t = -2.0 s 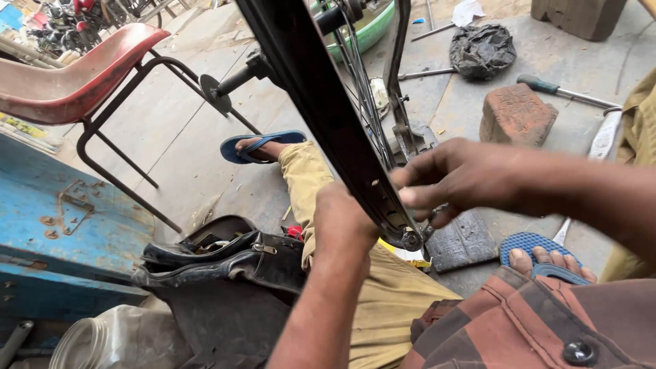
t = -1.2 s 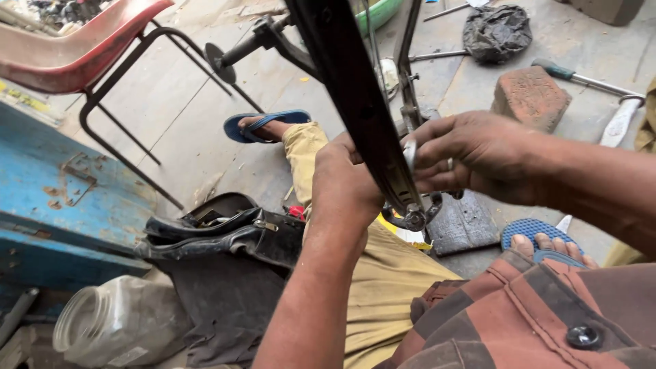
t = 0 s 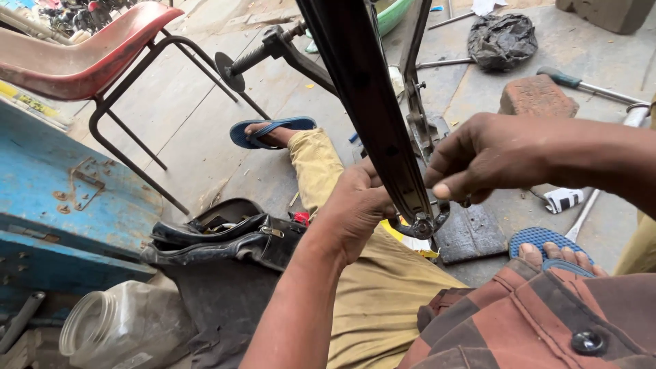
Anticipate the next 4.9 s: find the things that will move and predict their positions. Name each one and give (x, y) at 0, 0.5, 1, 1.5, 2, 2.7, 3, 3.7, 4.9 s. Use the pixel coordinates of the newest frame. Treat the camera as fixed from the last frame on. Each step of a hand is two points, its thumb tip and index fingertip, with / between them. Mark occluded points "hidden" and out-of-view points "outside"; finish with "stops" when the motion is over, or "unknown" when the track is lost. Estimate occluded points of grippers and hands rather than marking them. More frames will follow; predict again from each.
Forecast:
black spoked bicycle wheel: (371, 103) (379, 102) (325, 100) (350, 96) (339, 100) (379, 135) (370, 136) (368, 123) (356, 93)
round metal spoke wrench: hidden hidden hidden hidden hidden hidden hidden (461, 93) (488, 102)
left hand: (415, 185)/(411, 177) (417, 169)/(407, 168) (366, 164)/(370, 157) (394, 169)/(398, 162) (412, 168)/(398, 184) outside/(303, 45) (269, 6)/(271, 79) (268, 12)/(256, 54) (343, 208)/(335, 207)
right hand: (431, 193)/(431, 187) (411, 174)/(422, 187) (407, 195)/(411, 197) (414, 195)/(414, 197) (410, 185)/(408, 188) (397, 185)/(390, 162) (414, 175)/(400, 166) (470, 88)/(467, 91) (491, 100)/(485, 100)

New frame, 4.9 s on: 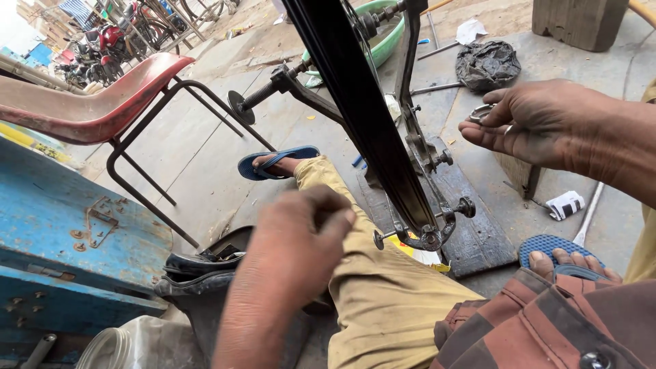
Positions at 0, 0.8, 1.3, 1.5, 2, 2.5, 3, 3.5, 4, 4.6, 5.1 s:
black spoked bicycle wheel: (361, 108) (368, 98) (370, 92) (372, 92) (389, 102) (366, 102) (368, 99) (368, 100) (375, 99) (352, 112) (304, 124)
round metal spoke wrench: (482, 114) (476, 117) (476, 120) (477, 120) (472, 119) (470, 120) stops
left hand: (352, 212)/(344, 213) (272, 86)/(292, 106) (193, 8)/(294, 94) (197, 6)/(291, 91) (343, 84)/(354, 126) (436, 251)/(406, 222) (441, 241)/(426, 224) (436, 227)/(435, 219) (410, 165)/(403, 168) (363, 160)/(372, 156) (379, 148)/(391, 146)
right hand: (484, 112)/(479, 113) (484, 113)/(481, 102) (485, 115)/(481, 106) (486, 114)/(480, 106) (482, 114)/(471, 102) (482, 114)/(472, 103) (480, 115)/(470, 105) (479, 115)/(470, 106) stops

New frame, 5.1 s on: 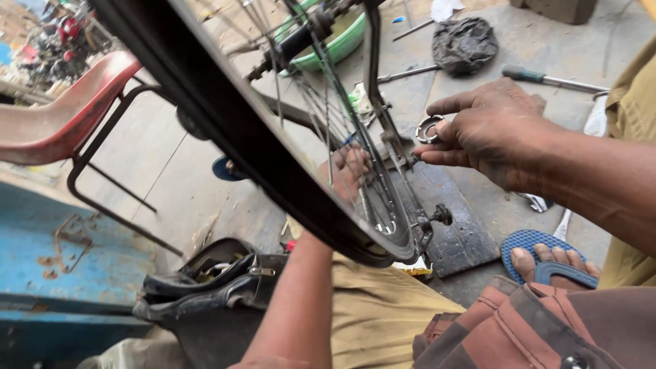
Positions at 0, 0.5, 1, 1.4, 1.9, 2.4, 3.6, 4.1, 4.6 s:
black spoked bicycle wheel: (266, 138) (291, 137) (305, 149) (298, 150) (302, 146) (317, 138) (310, 141) (315, 143) (302, 151)
round metal spoke wrench: (429, 130) (390, 206) (389, 212) (385, 216) hidden hidden (385, 211) hidden hidden
left hand: (348, 156)/(361, 152) (351, 169)/(359, 175) (368, 198)/(374, 205) (391, 218)/(388, 209) (386, 214)/(378, 208) (354, 201)/(352, 192) (399, 216)/(370, 216) (360, 197)/(350, 194) (357, 218)/(364, 204)
right hand: (438, 132)/(429, 115) (393, 197)/(384, 196) (385, 195)/(381, 203) (381, 220)/(378, 206) (379, 213)/(387, 219) (394, 225)/(396, 220) (400, 245)/(393, 228) (401, 261)/(389, 219) (409, 254)/(388, 214)

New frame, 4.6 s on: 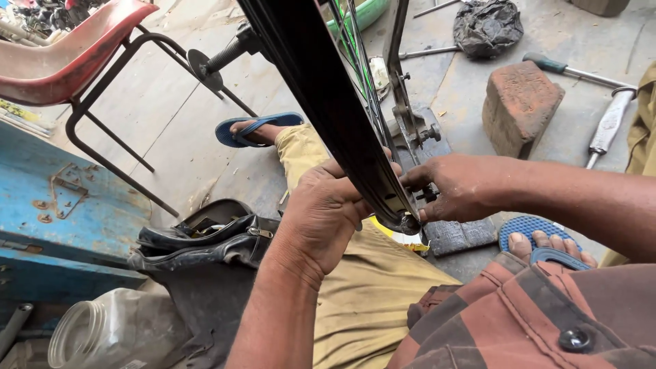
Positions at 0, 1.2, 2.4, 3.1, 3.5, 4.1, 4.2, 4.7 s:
black spoked bicycle wheel: (328, 100) (330, 98) (330, 99) (313, 91) (342, 105) (343, 128) (343, 130) (341, 123)
left hand: (378, 173)/(385, 162) (376, 177)/(383, 164) (347, 150)/(350, 141) (358, 163)/(386, 142) (381, 168)/(368, 176) outside/(236, 50) (224, 10)/(215, 78) (300, 90)/(293, 139)
right hand: (419, 222)/(399, 184) (416, 229)/(398, 193) (416, 230)/(401, 193) (421, 230)/(401, 196) (418, 229)/(404, 195) (470, 216)/(476, 198) (472, 211)/(483, 199) (468, 209)/(485, 198)

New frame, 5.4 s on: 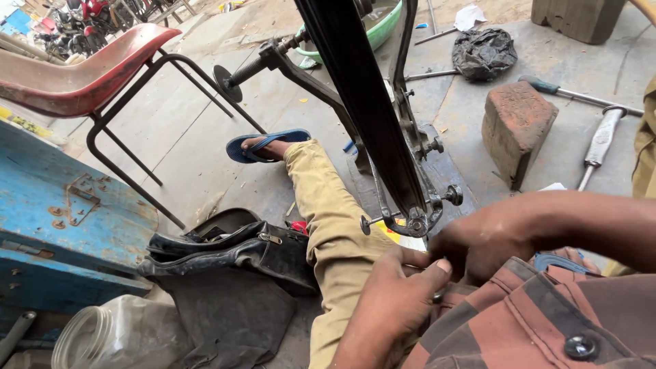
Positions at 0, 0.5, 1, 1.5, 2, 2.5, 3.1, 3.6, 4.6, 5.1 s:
black spoked bicycle wheel: (367, 103) (363, 106) (358, 87) (355, 99) (360, 93) (370, 96) (370, 89) (380, 99) (318, 101) (334, 103)
round metal spoke wrench: hidden hidden hidden hidden hidden hidden hidden hidden (432, 163) (413, 165)
left hand: (443, 264)/(432, 263) (325, 170)/(332, 186) (362, 111)/(348, 134) (375, 215)/(360, 209) (286, 83)/(320, 107) (314, 87)/(329, 105) (359, 85)/(350, 124) (346, 36)/(341, 81) (379, 122)/(390, 131) (388, 139)/(397, 141)
right hand: (468, 292)/(449, 275) (476, 293)/(469, 281) (500, 280)/(489, 277) (499, 285)/(487, 281) (496, 288)/(485, 281) (495, 288)/(485, 279) (494, 285)/(484, 279) (494, 286)/(485, 280) (425, 155)/(425, 154) (420, 151)/(406, 156)

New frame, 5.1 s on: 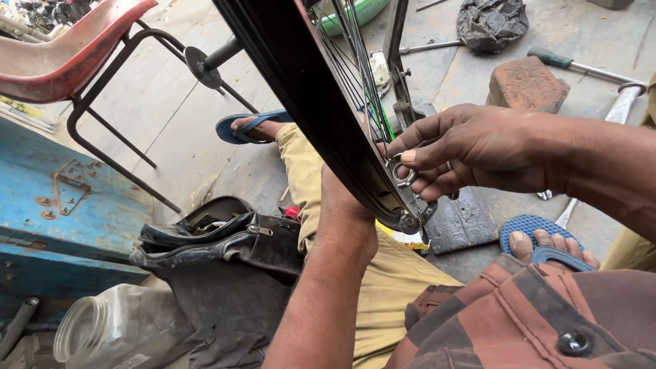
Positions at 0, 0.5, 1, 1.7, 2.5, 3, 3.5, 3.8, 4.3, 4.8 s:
black spoked bicycle wheel: (313, 103) (316, 103) (321, 107) (324, 109) (328, 112) (328, 106) (329, 107) (317, 110) (317, 110) (327, 110)
round metal spoke wrench: (402, 169) (417, 132) (417, 114) (392, 168) (391, 163) (392, 166) (394, 169) (390, 171) (393, 165) (390, 171)
left hand: (374, 141)/(384, 143) (367, 145)/(383, 150) (369, 148)/(380, 152) (366, 149)/(381, 153) (378, 150)/(386, 156) (385, 157)/(388, 162) (387, 165)/(391, 159) (384, 160)/(387, 154) (383, 156)/(385, 153) (380, 159)/(389, 157)
right hand: (409, 155)/(395, 159) (420, 138)/(401, 139) (423, 128)/(390, 121) (390, 162)/(387, 167) (391, 161)/(388, 163) (387, 162)/(385, 179) (383, 177)/(406, 173) (378, 179)/(399, 171) (401, 163)/(388, 162) (400, 165)/(367, 174)

